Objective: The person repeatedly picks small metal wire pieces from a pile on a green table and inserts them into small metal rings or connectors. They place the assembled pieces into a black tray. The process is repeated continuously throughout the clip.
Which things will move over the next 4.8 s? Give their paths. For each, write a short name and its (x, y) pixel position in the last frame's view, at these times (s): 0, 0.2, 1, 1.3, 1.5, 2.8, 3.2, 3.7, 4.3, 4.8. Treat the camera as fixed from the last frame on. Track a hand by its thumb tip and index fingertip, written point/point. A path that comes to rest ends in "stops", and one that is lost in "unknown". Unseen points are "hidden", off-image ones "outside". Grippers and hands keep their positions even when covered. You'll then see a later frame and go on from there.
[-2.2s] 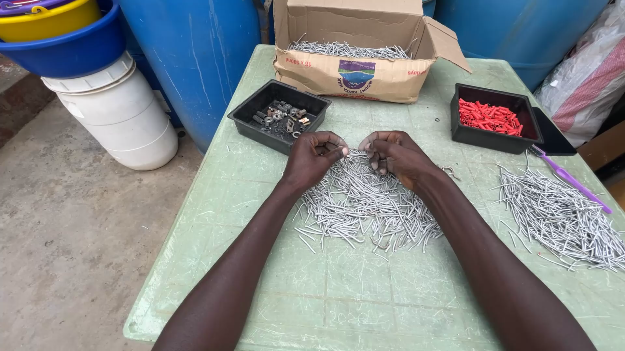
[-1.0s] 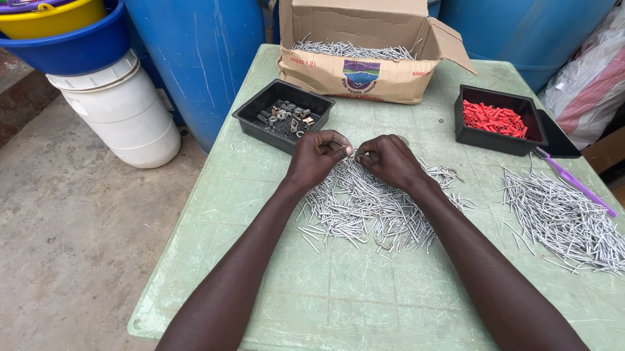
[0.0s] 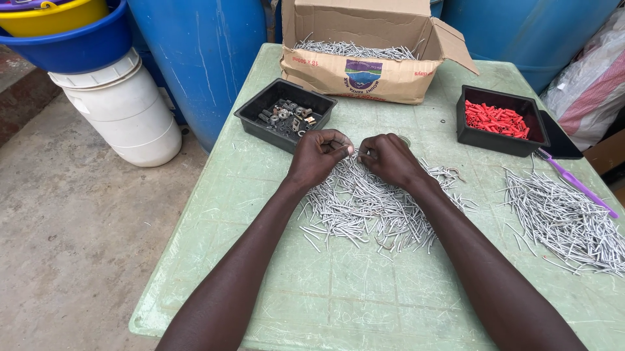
left hand: (352, 149)/(354, 142) (351, 146)/(353, 139) (278, 118)/(289, 112) (310, 117)/(315, 113) (394, 182)/(402, 165) (394, 188)/(400, 186) (403, 194)/(404, 194) (389, 177)/(401, 166) (371, 170)/(389, 166) (384, 219)/(391, 198)
right hand: (364, 159)/(360, 161) (367, 147)/(364, 151) (306, 102)/(291, 108) (376, 124)/(359, 114) (427, 175)/(411, 164) (422, 187)/(421, 184) (443, 180)/(431, 174) (416, 202)/(408, 198) (409, 205)/(403, 196) (443, 181)/(438, 175)

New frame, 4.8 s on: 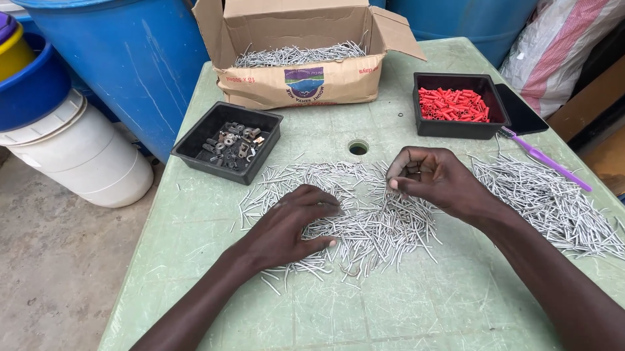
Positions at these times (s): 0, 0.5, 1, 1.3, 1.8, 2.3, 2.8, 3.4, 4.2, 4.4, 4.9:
left hand: (335, 241)/(341, 215) (335, 225)/(351, 214) (378, 222)/(388, 217) (370, 203)/(370, 199) (346, 197)/(347, 192) (352, 201)/(364, 189) (321, 186)/(332, 172) (316, 192)/(316, 197) (300, 197)/(314, 168) (294, 206)/(301, 190) (251, 184)/(274, 154)
right hand: (393, 187)/(387, 181) (414, 177)/(407, 178) (432, 173)/(417, 182) (436, 170)/(422, 182) (415, 201)/(406, 187) (407, 202)/(405, 194) (395, 207)/(360, 193) (396, 212)/(384, 205) (381, 223)/(360, 213) (369, 217)/(346, 199) (363, 214)/(333, 209)

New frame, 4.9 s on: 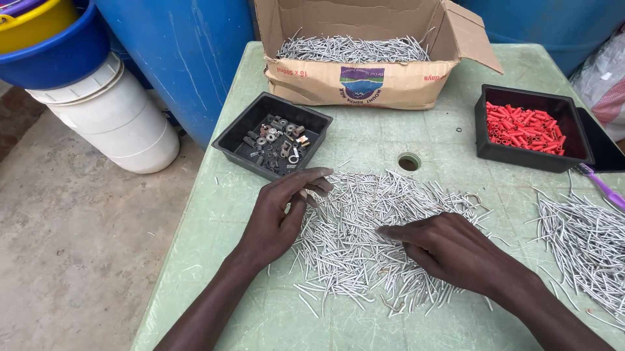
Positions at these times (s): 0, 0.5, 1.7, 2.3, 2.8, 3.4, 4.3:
left hand: (301, 198)/(331, 171) (303, 198)/(326, 177) (316, 222)/(325, 215) (314, 225)/(321, 223) (323, 226)/(328, 219) (324, 231)/(328, 223) (349, 245)/(355, 245)
right hand: (413, 243)/(379, 230) (372, 239)/(344, 238) (342, 221)/(330, 198) (338, 220)/(323, 203) (352, 210)/(351, 206) (349, 206)/(342, 205) (365, 172)/(361, 180)

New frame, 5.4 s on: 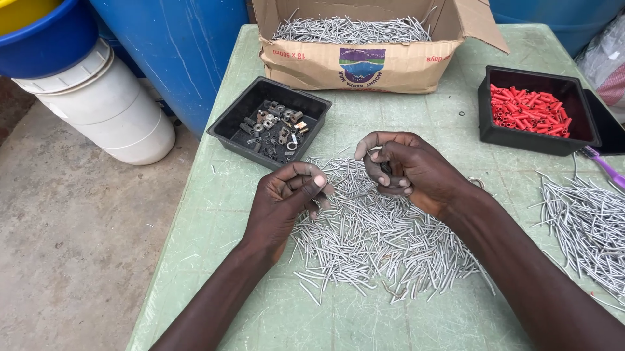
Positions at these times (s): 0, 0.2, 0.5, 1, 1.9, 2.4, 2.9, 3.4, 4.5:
left hand: (322, 181)/(326, 179) (319, 177)/(322, 180) (319, 179)/(327, 185) (282, 159)/(306, 159) (282, 160)/(293, 146) (340, 235)/(349, 217) (340, 226)/(346, 215) (340, 221)/(342, 208) (366, 242)/(372, 219)
right hand: (372, 158)/(359, 156) (359, 159)/(353, 168) (337, 168)/(334, 189) (306, 120)/(299, 120) (356, 283)/(331, 262) (391, 227)/(369, 216) (403, 224)/(395, 211) (393, 245)/(385, 228) (405, 221)/(403, 220)

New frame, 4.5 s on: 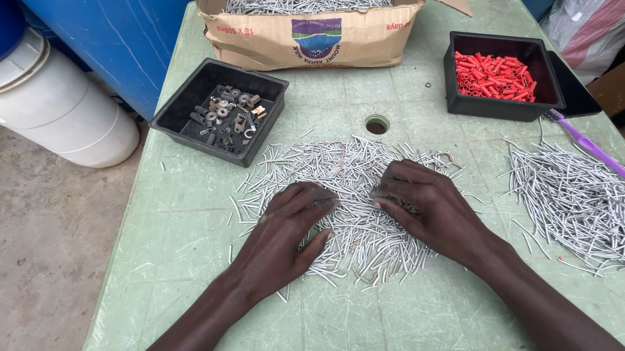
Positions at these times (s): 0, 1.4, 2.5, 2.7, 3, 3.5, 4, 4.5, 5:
bent grey wire pieces: hidden (278, 155) (270, 162) (281, 169) (288, 168) (304, 181) (296, 175) (292, 168) (256, 156)
small bunch of grey wire pieces: hidden (337, 172) (344, 166) (358, 154) (380, 134) (359, 164) (390, 132) (362, 156) (384, 130)
left hand: (332, 230)/(338, 205) (278, 160)/(289, 149) (312, 171)/(315, 163) (323, 176)/(320, 165) (308, 185)/(315, 174) (305, 193)/(314, 178) (305, 184)/(312, 178) (291, 161)/(297, 158) (294, 152)/(289, 163)
right hand: (373, 204)/(372, 202) (337, 191)/(328, 182) (323, 168)/(315, 170) (317, 159)/(313, 182) (367, 104)/(366, 138) (352, 173)/(338, 164) (379, 114)/(378, 125) (356, 174)/(346, 164) (380, 122)/(371, 125)

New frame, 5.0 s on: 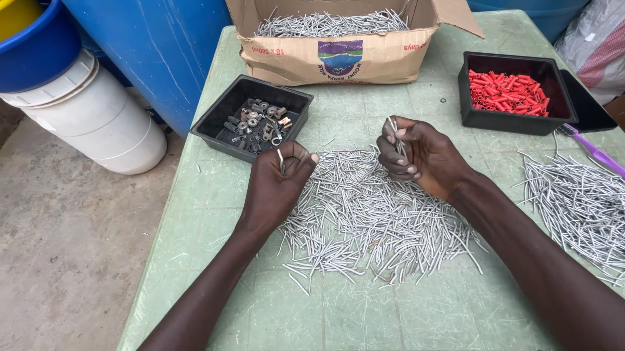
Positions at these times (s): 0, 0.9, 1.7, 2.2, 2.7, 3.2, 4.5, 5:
bent grey wire pieces: (281, 162) (315, 169) (314, 192) (319, 170) hidden hidden hidden hidden
small bunch of grey wire pieces: (398, 140) (387, 151) (367, 176) (371, 76) outside hidden hidden hidden
left hand: (315, 160)/(310, 170) (324, 176)/(331, 173) (317, 167)/(336, 162) (328, 171)/(345, 152) (300, 151)/(310, 133) (313, 165)/(314, 134) (339, 165)/(347, 160) (340, 171)/(345, 166)
right hand: (395, 134)/(386, 137) (369, 154)/(356, 160) (354, 149)/(347, 164) (325, 191)/(331, 190) outside/(368, 4) (340, 46)/(339, 30) (350, 171)/(347, 171) (356, 177)/(350, 176)

